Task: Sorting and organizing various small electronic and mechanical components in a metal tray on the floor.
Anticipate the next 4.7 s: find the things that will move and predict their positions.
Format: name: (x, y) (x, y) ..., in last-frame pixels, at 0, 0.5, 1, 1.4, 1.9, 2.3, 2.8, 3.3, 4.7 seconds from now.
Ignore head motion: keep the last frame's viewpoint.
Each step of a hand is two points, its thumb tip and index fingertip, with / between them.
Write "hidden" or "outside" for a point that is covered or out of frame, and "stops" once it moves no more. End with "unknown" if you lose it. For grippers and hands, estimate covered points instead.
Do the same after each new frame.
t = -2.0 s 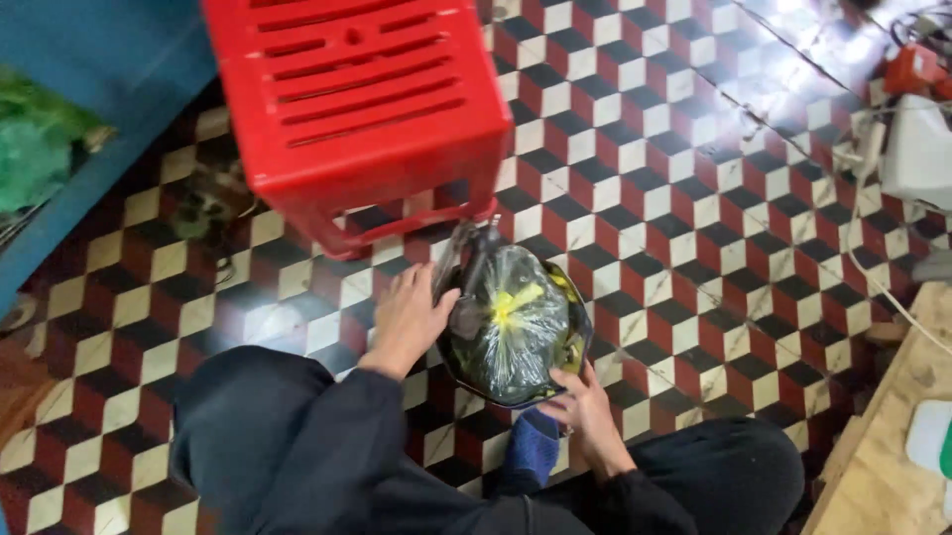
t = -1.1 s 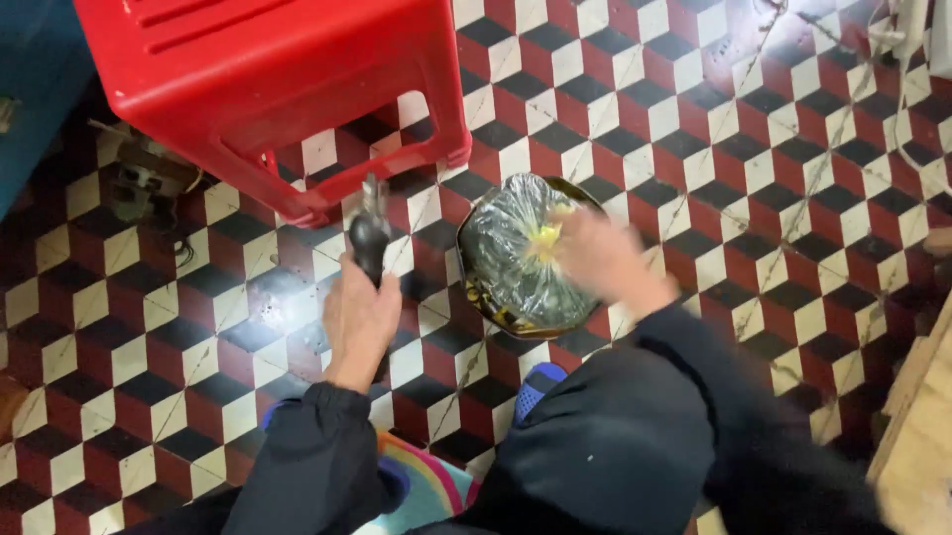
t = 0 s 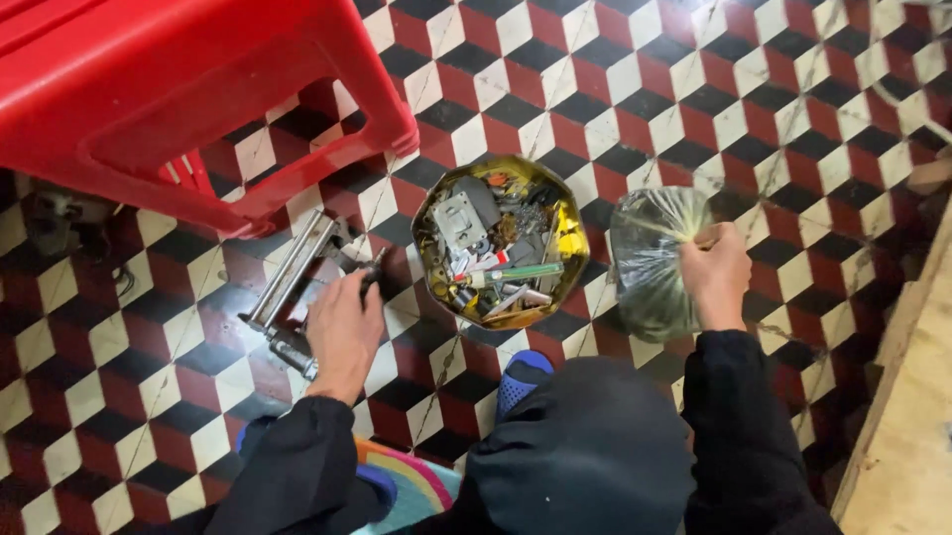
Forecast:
silver pen-shaped tool with blue label: (515, 273) (477, 264) (569, 215) (555, 242) (591, 254) (590, 272) stops
gray metal hinge plate: (466, 215) (466, 215) (466, 215) (466, 215) (466, 215) (474, 197) (481, 200) (459, 213) (441, 221)
left hand: (376, 289)/(369, 273) (418, 305)/(395, 279) (462, 300)/(447, 283) (453, 295)/(446, 283) (458, 299)/(449, 281) (465, 247)/(452, 192) (490, 232)/(475, 181) (421, 235)/(432, 206) (397, 233)/(404, 211)
right hand: (690, 243)/(701, 236) (488, 274)/(482, 254) (570, 202)/(575, 202) (569, 215)/(569, 214) (612, 226)/(610, 236) (593, 237)/(590, 249) stops

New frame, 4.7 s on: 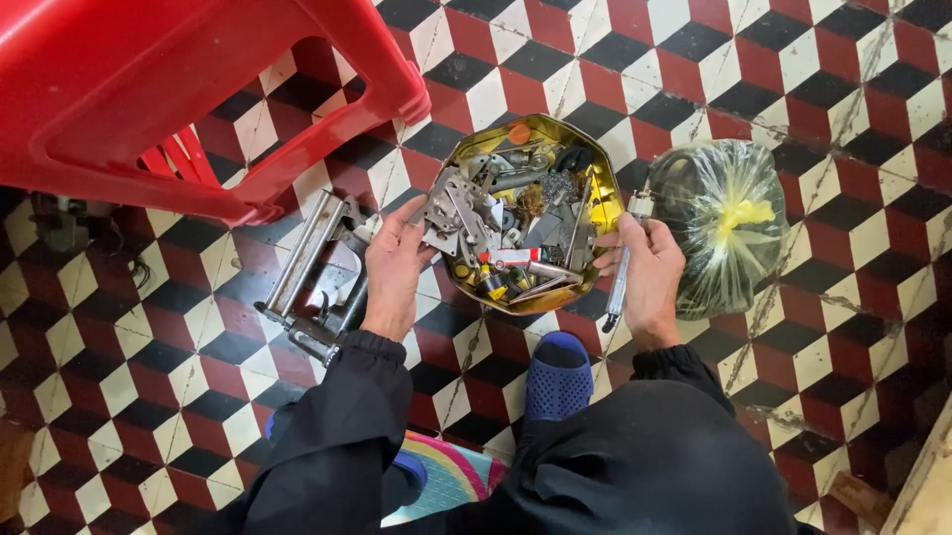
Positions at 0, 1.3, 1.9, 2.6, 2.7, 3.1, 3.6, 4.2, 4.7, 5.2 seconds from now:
silver pen-shaped tool with blue label: (626, 260) (574, 256) (563, 263) (619, 272) (620, 270) (608, 241) (626, 246) (623, 245) (573, 227) (519, 251)
gray metal hinge plate: (458, 213) (477, 209) (484, 208) (422, 179) (424, 179) (448, 188) (426, 183) (426, 187) (441, 197) (416, 204)
left hand: (415, 224)/(420, 200) (439, 216)/(444, 217) (457, 213)/(463, 206) (386, 190)/(391, 168) (384, 191)/(388, 170) (409, 202)/(414, 182) (390, 201)/(395, 181) (393, 201)/(397, 182) (409, 209)/(413, 190) (383, 219)/(388, 201)
right hand: (628, 215)/(626, 222) (540, 226)/(545, 233) (521, 253)/(528, 253) (579, 255)/(591, 266) (581, 247)/(591, 259) (571, 227)/(578, 238) (595, 234)/(594, 242) (590, 236)/(592, 241) (545, 243)/(569, 233) (515, 202)/(518, 195)

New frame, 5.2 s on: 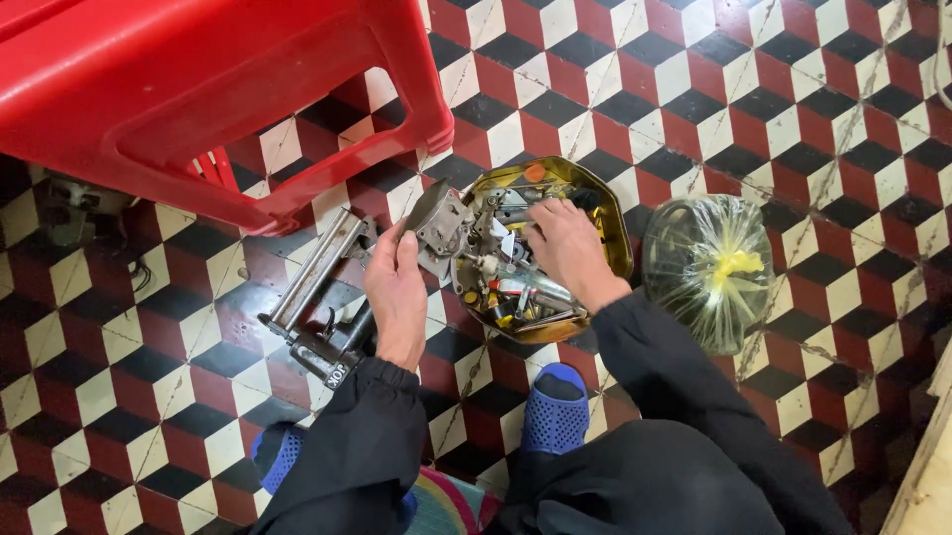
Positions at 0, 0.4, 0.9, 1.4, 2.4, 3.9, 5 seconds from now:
gray metal hinge plate: (439, 226) (424, 229) (473, 237) (465, 230) (479, 237) stops
white card with red stripe: hidden hidden hidden hidden (534, 314) (555, 247) (585, 291)
gray metal socket wrench: hidden hidden hidden hidden (561, 311) (605, 261) (631, 319)
left hand: (405, 238)/(409, 221) (390, 241)/(393, 226) (437, 241)/(443, 223) (432, 239)/(435, 218) (451, 246)/(455, 226) (467, 243)/(467, 212) (509, 278)/(502, 268)
right hand: (527, 233)/(529, 226) (533, 233)/(536, 211) (628, 241)/(632, 214) (556, 318)/(571, 303) (572, 327)/(572, 312) (581, 266)/(576, 259) (600, 311)/(601, 306)

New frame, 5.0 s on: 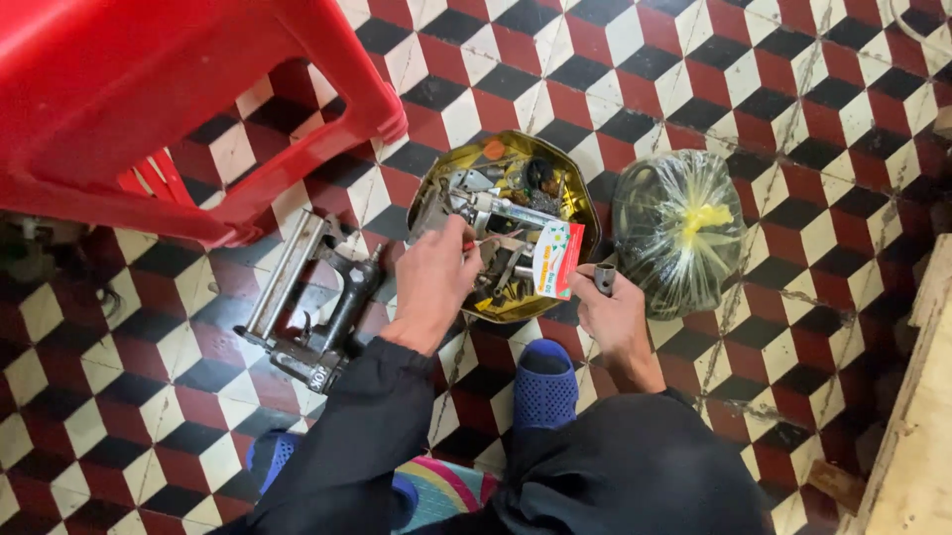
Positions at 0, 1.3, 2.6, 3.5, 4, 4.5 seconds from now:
white card with red stripe: (556, 259) (515, 230) stops
gray metal socket wrench: (604, 281) (567, 268) (565, 269) (558, 271) stops
left hand: (474, 254)/(466, 245) (515, 239)/(516, 249) (514, 241)/(515, 236) stops
right hand: (573, 276)/(574, 272) (528, 257)/(530, 261) (530, 253)/(527, 256) (522, 259)/(523, 262) stops

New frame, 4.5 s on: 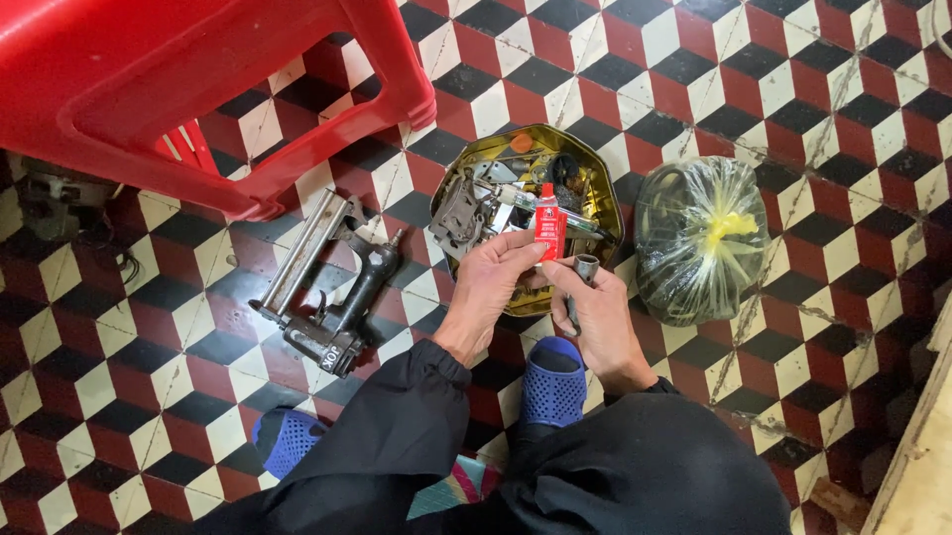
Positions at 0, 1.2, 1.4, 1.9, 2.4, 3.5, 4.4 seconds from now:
silver pen-shaped tool with blue label: (547, 210) (547, 210) (547, 210) (547, 210) (547, 210) (547, 210) (514, 243)
small red and white glue tube: (547, 224) (546, 226) (546, 227) (546, 227) (546, 230) (488, 242) (465, 223)
gray metal socket wrench: (582, 278) (582, 278) (582, 278) (582, 279) (582, 282) (527, 317) hidden
left hand: (540, 245)/(540, 236) (537, 251)/(540, 239) (536, 252)/(541, 240) (536, 253)/(542, 241) (535, 255)/(540, 244) (472, 249)/(475, 247) (449, 234)/(451, 229)
right hand: (548, 263)/(549, 265) (548, 264)/(549, 267) (548, 264)/(550, 266) (547, 266)/(548, 267) (549, 268)/(548, 269) (525, 330)/(513, 311) (534, 295)/(535, 276)

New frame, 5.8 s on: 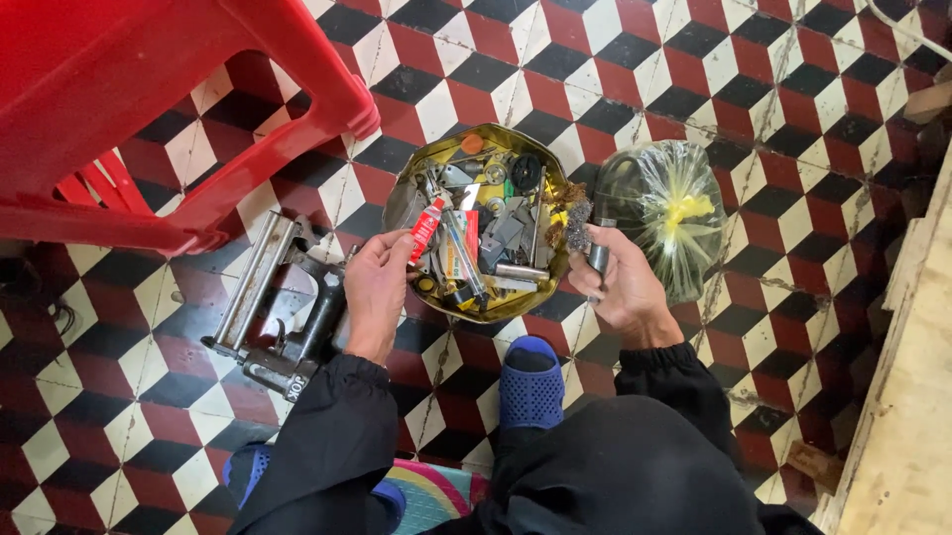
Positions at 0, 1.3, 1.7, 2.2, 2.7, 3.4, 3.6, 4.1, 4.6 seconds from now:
small red and white glue tube: (424, 230) (439, 234) (458, 259) stops
gray metal socket wrench: (599, 254) (604, 258) (570, 258) (544, 284) (558, 258) (529, 228) (521, 220) (502, 201) (508, 220)
rusty clump of steel wool: (568, 218) (570, 232) (529, 253) (512, 256) (368, 228) (396, 237) (395, 232) (388, 231) (385, 224)
left hand: (409, 241)/(415, 237) (425, 246)/(429, 244) (557, 259)/(546, 227) (511, 262)/(500, 246) (378, 217)/(364, 205) (402, 231)/(396, 222) (404, 232)/(399, 225) (402, 230)/(399, 224) (404, 222)/(402, 220)
right hand: (590, 213)/(598, 246) (583, 244)/(587, 253) (547, 266)/(546, 275) (516, 296)/(517, 277) (540, 265)/(552, 235) (501, 228)/(489, 203) (502, 230)/(494, 208) (507, 211)/(509, 193) (507, 230)/(516, 216)

